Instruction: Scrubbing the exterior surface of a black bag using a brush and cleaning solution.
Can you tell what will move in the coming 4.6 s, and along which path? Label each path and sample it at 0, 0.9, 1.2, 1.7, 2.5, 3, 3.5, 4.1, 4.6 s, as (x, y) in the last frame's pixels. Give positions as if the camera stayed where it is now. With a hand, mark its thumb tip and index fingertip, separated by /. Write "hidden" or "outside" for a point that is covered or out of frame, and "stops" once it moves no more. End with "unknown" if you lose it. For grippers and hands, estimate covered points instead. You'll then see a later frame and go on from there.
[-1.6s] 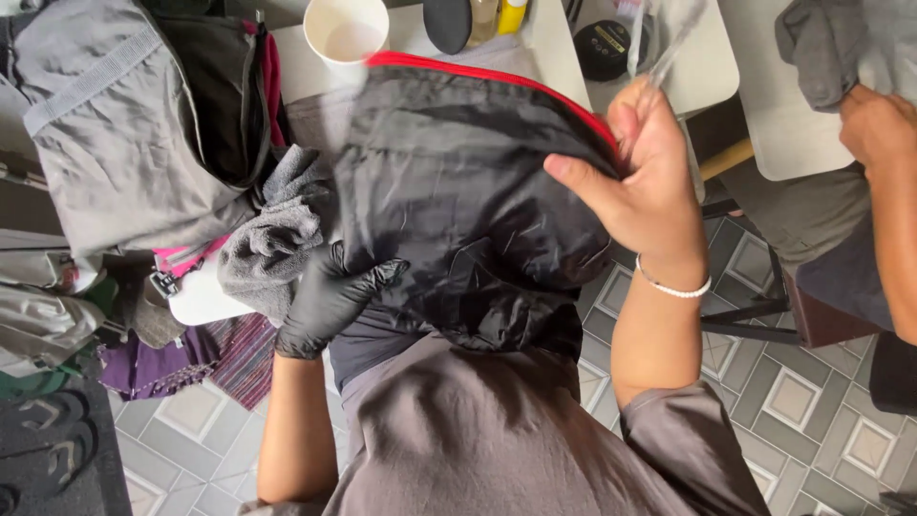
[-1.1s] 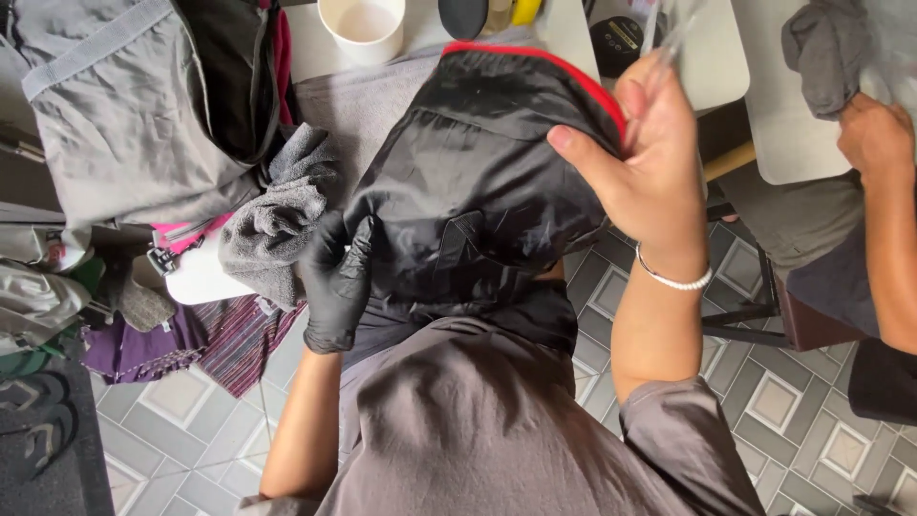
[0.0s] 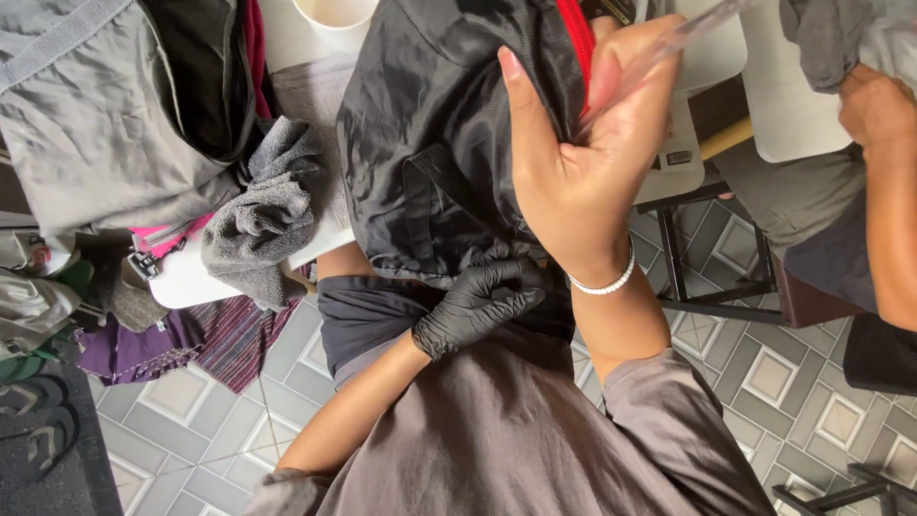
black bag with red zipper: (451, 136) (418, 162) (420, 212) (437, 225) (471, 191) (467, 199) (459, 190) (481, 189) (480, 187)
clear-handled toothbrush: (662, 50) (558, 86) (518, 135) (579, 131) (490, 40) (435, 156) (474, 134) (499, 100) (500, 102)
left hand: (537, 301)/(546, 271) (405, 280)/(382, 248) (437, 227)/(426, 143) (435, 163)/(373, 182) (383, 136)/(396, 153) (389, 136)/(392, 163) (385, 135)/(385, 134) (439, 165)/(431, 119) (411, 187)/(390, 130)
right hand: (517, 47)/(597, 96) (454, 158)/(534, 143) (433, 227)/(508, 187) (505, 212)/(557, 179) (486, 104)/(503, 82) (440, 163)/(455, 174) (473, 146)/(486, 156) (491, 111)/(506, 129) (489, 113)/(507, 132)

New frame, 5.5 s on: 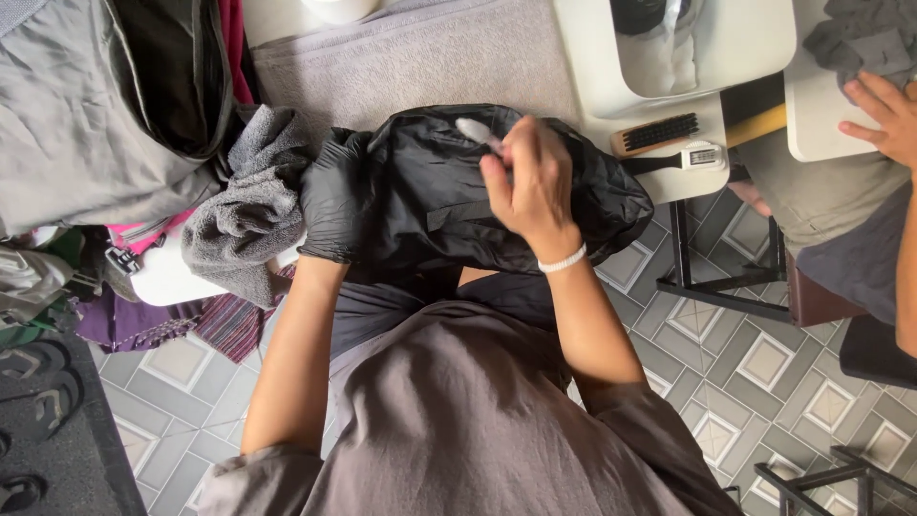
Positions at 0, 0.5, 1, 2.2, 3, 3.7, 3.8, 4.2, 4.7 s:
black bag with red zipper: (480, 198) (488, 186) (488, 190) (490, 200) (504, 214) (454, 177) (450, 170) (459, 162) (457, 159)
clear-handled toothbrush: (499, 146) (443, 200) (592, 174) (606, 163) (664, 199) (522, 64) (496, 85) (527, 63) (509, 58)
left hand: (383, 147)/(376, 145) (383, 146)/(372, 142) (389, 151)/(361, 145) (419, 153)/(421, 122) (419, 184)/(408, 170) (327, 116)/(271, 60) (325, 114)/(295, 59) (318, 138)/(310, 75) (394, 168)/(401, 108)
right hand: (476, 159)/(505, 164) (444, 203)/(462, 217) (555, 171)/(584, 176) (564, 199)/(605, 170) (614, 204)/(641, 203) (531, 75)/(540, 92) (509, 92)/(512, 102) (511, 79)/(522, 75) (503, 71)/(511, 80)

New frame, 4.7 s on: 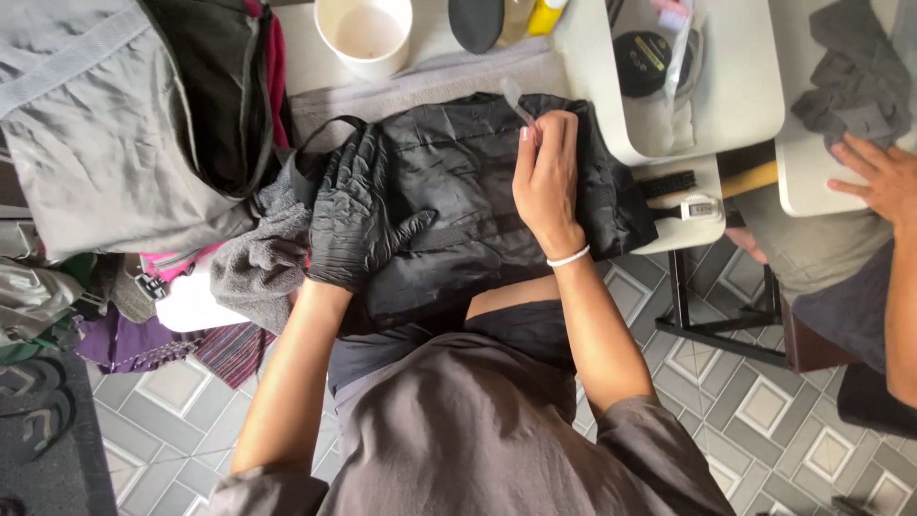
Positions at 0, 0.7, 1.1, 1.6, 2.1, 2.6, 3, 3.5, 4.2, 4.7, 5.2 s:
black bag with red zipper: (476, 204) (454, 203) (453, 209) (462, 210) (461, 212) (460, 198) (469, 194) stops
clear-handled toothbrush: (527, 118) (436, 63) (386, 34) (422, 22) (415, 40) (439, 204) (434, 194) (412, 194) (399, 182) (383, 178) (363, 188)
left hand: (416, 209)/(426, 157) (390, 193)/(359, 137) (394, 205)/(353, 148) (404, 213)/(359, 158) (405, 215)/(359, 152) (414, 222)/(344, 144) (403, 226)/(341, 160) (370, 247)/(315, 195) (354, 253)/(299, 207) (346, 256)/(293, 213) (341, 260)/(289, 220)
right hand: (521, 128)/(528, 136) (424, 29)/(414, 42) (398, 37)/(408, 62) (440, 30)/(430, 40) (431, 52)/(421, 58) (457, 215)/(439, 202) (456, 209)/(434, 201) (442, 193)/(418, 184) (428, 188)/(406, 182) (413, 186)/(385, 183) (396, 178)/(370, 177)

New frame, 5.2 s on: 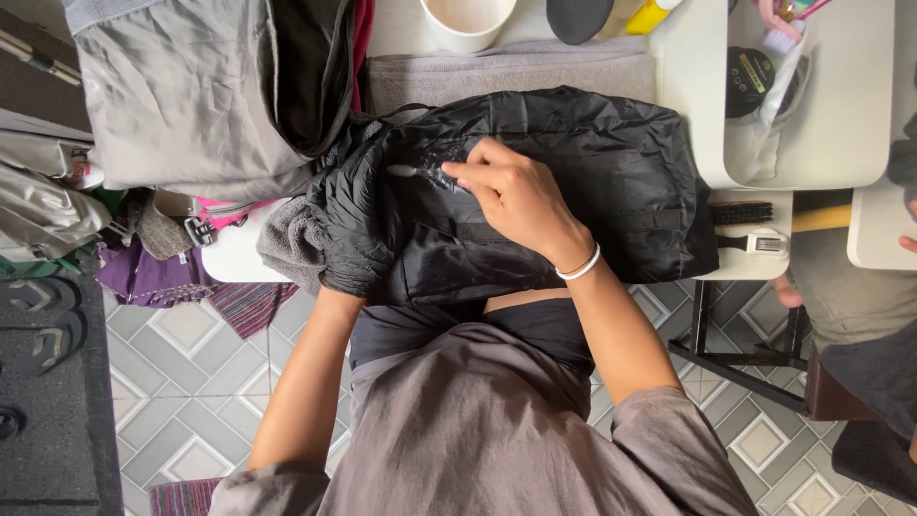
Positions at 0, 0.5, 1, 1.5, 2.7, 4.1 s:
clear-handled toothbrush: (433, 172) (428, 159) (458, 144) (475, 170) (482, 214) (442, 182)
left hand: (385, 237)/(341, 189) (382, 236)/(341, 190) (411, 198)/(370, 147) (419, 188)/(380, 138) (404, 256)/(388, 197) (373, 196)/(358, 172)
right hand: (468, 167)/(443, 161) (463, 162)/(437, 154) (480, 162)/(456, 159) (501, 185)/(477, 179) (510, 214)/(490, 214) (472, 186)/(457, 191)

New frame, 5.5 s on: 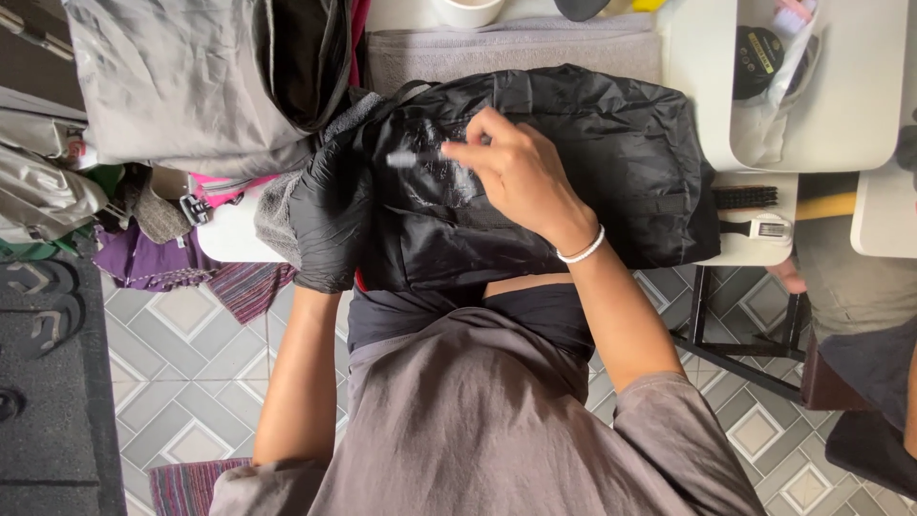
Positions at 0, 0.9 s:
clear-handled toothbrush: (437, 155) (445, 172)
right hand: (467, 161)/(447, 169) (473, 178)/(452, 188)

